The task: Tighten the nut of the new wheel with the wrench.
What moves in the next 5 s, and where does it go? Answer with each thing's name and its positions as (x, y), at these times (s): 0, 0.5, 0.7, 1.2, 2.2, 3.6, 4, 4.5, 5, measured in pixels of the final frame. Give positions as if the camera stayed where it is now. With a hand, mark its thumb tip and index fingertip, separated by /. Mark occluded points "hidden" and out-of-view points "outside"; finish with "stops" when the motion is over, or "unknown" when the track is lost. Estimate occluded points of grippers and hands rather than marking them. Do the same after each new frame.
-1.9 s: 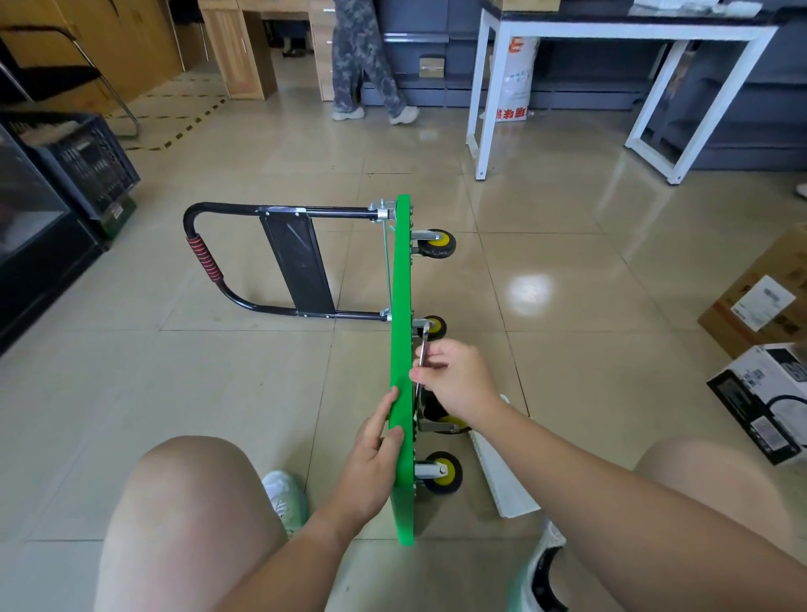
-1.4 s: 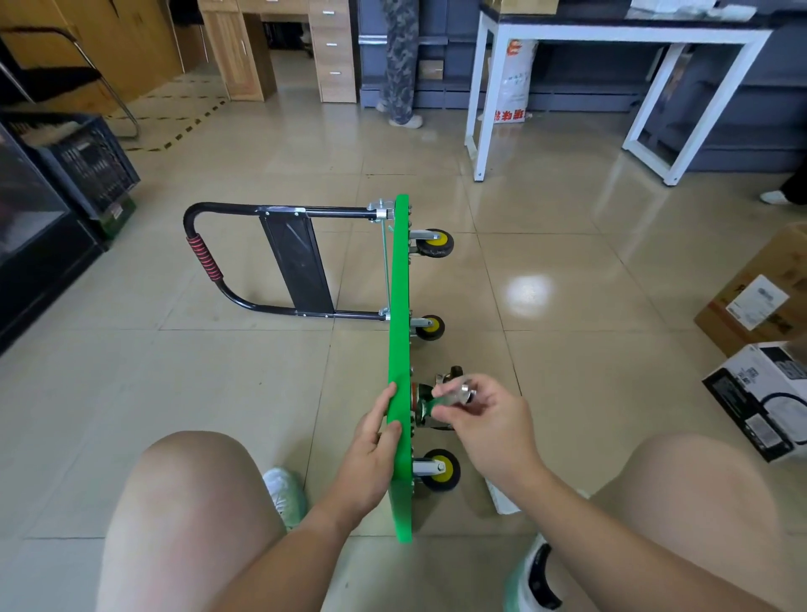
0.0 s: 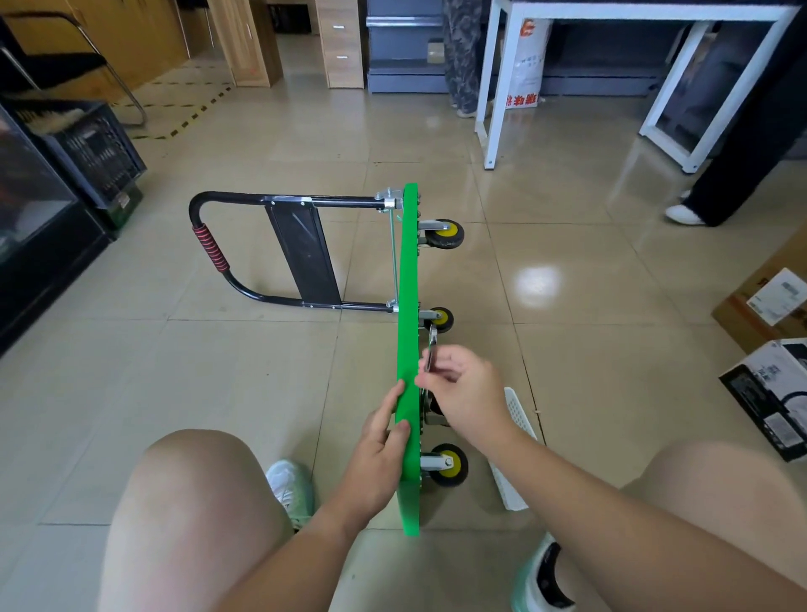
silver metal wrench: (430, 360) (451, 357) (448, 405) (432, 447) (449, 409) (448, 399) (435, 426) (431, 352) (457, 379)
right hand: (419, 380)/(419, 362) (442, 372)/(444, 354) (437, 418)/(443, 399) (431, 444)/(420, 431) (440, 423)/(446, 404) (433, 410)/(440, 396) (431, 434)/(428, 420) (418, 369)/(421, 351) (445, 390)/(448, 372)

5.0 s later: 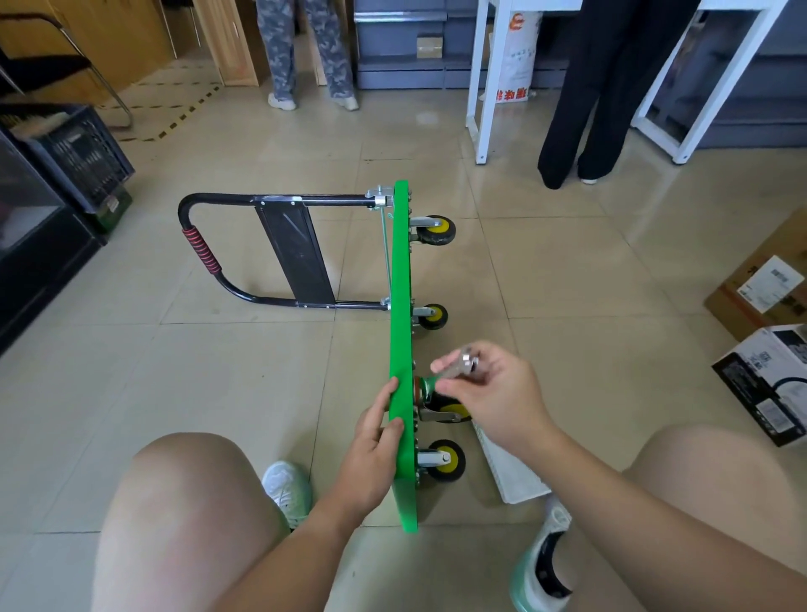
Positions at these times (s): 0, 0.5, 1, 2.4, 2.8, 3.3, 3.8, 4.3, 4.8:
silver metal wrench: (449, 375) (424, 436) (423, 365) (423, 451) (420, 391) (435, 348) (431, 442) (426, 413) (421, 354)
right hand: (437, 387)/(440, 368) (423, 433)/(414, 423) (414, 382)/(414, 367) (428, 443)/(414, 431) (415, 401)/(414, 390) (425, 361)/(428, 348) (430, 441)/(425, 429) (425, 418)/(418, 408) (408, 353)/(409, 330)

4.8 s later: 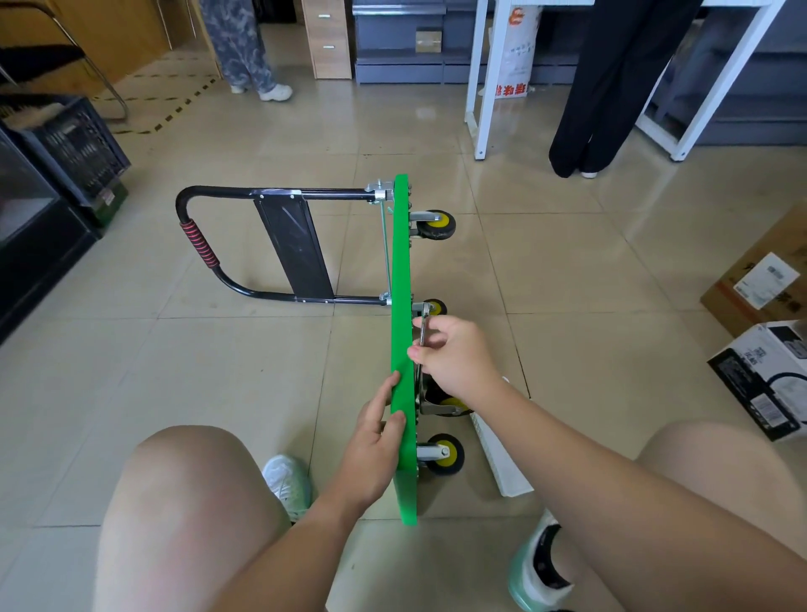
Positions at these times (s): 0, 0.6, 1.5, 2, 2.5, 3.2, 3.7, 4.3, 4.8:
silver metal wrench: (422, 347) (435, 401) (425, 396) (422, 362) (420, 348) (439, 354) (441, 381) (435, 425) (422, 429)
left hand: (397, 406)/(400, 369) (399, 406)/(400, 369) (414, 412)/(402, 370) (409, 413)/(404, 370) (415, 403)/(408, 364) (404, 397)/(397, 361) stops
right hand: (409, 346)/(411, 323) (430, 408)/(425, 394) (425, 397)/(414, 386) (411, 362)/(408, 355) (408, 350)/(402, 348) (433, 354)/(429, 350) (438, 384)/(434, 376) (433, 429)/(427, 413) (412, 432)/(411, 416)

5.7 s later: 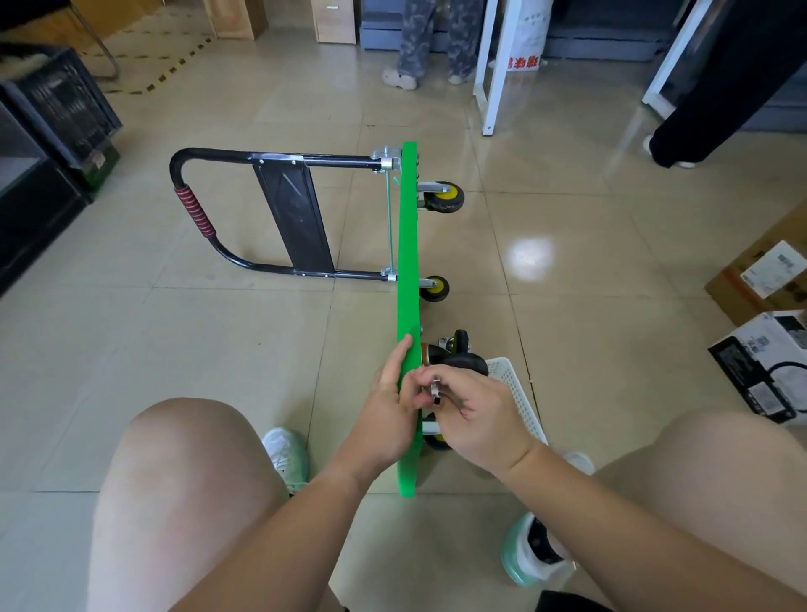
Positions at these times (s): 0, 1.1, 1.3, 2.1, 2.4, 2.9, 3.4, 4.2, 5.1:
silver metal wrench: (432, 386) (486, 442) (479, 453) (433, 428) (430, 438) (427, 446) (440, 440) (427, 437) (437, 440)
right hand: (443, 387)/(422, 380) (477, 462)/(468, 449) (478, 471)/(465, 464) (436, 437)/(419, 443) (428, 448)/(414, 435) (420, 448)/(414, 442) (429, 433)/(431, 446) (419, 452)/(416, 437) (423, 433)/(426, 445)

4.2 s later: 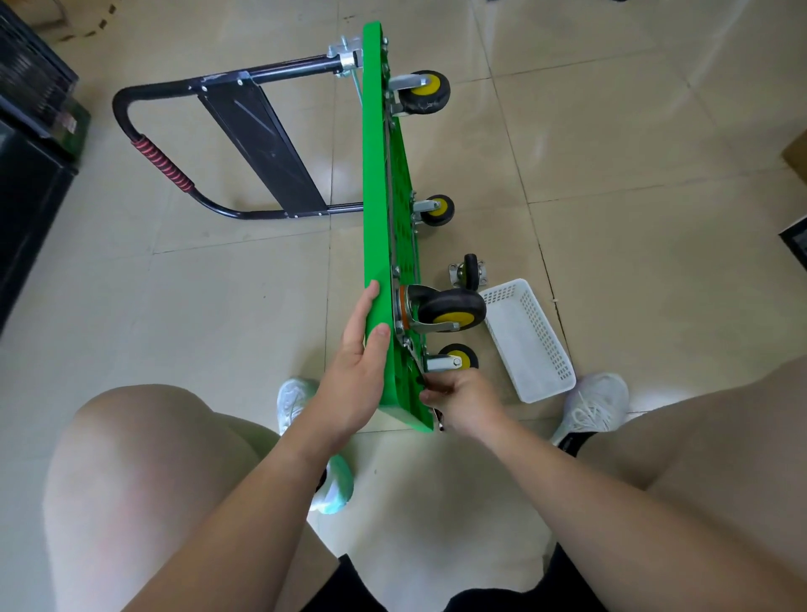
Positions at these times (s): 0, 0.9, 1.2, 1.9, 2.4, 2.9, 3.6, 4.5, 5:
silver metal wrench: (425, 382) (423, 394) (437, 406) (420, 397) (422, 395) (437, 401) (424, 381) (426, 393) (426, 401)
right hand: (417, 400)/(414, 384) (405, 389)/(412, 400) (426, 404)/(422, 399) (410, 398)/(404, 391) (401, 385)/(406, 396) (428, 402)/(421, 393) (416, 396)/(413, 378) (411, 398)/(410, 382) (411, 393)/(411, 402)

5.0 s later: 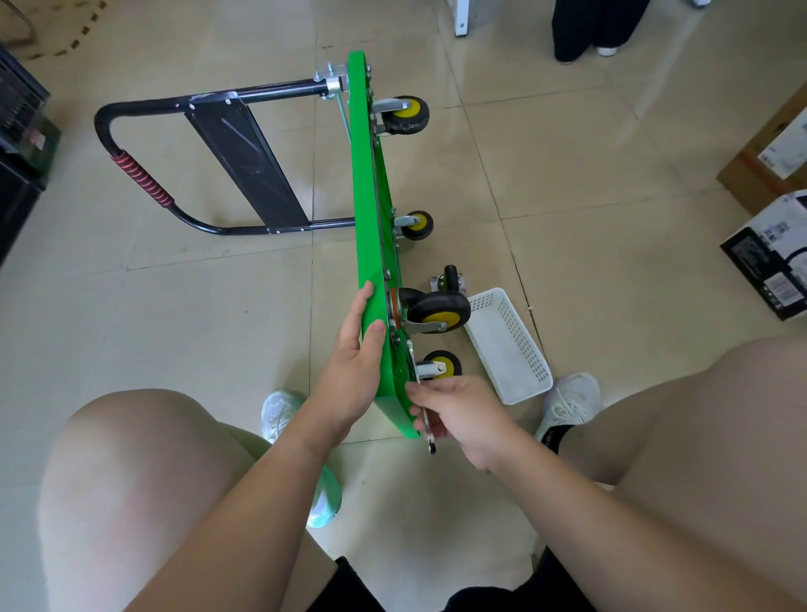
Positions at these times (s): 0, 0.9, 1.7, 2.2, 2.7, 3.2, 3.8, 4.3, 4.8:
silver metal wrench: (420, 395) (414, 379) (416, 379) (412, 386) (430, 395) (415, 375) (417, 396) (427, 412) (420, 380)
right hand: (405, 388)/(405, 397) (404, 393)/(405, 374) (407, 391)/(407, 371) (400, 388)/(392, 384) (423, 405)/(422, 376) (410, 390)/(406, 366) (405, 397)/(402, 377) (415, 416)/(412, 409) (415, 392)/(414, 370)

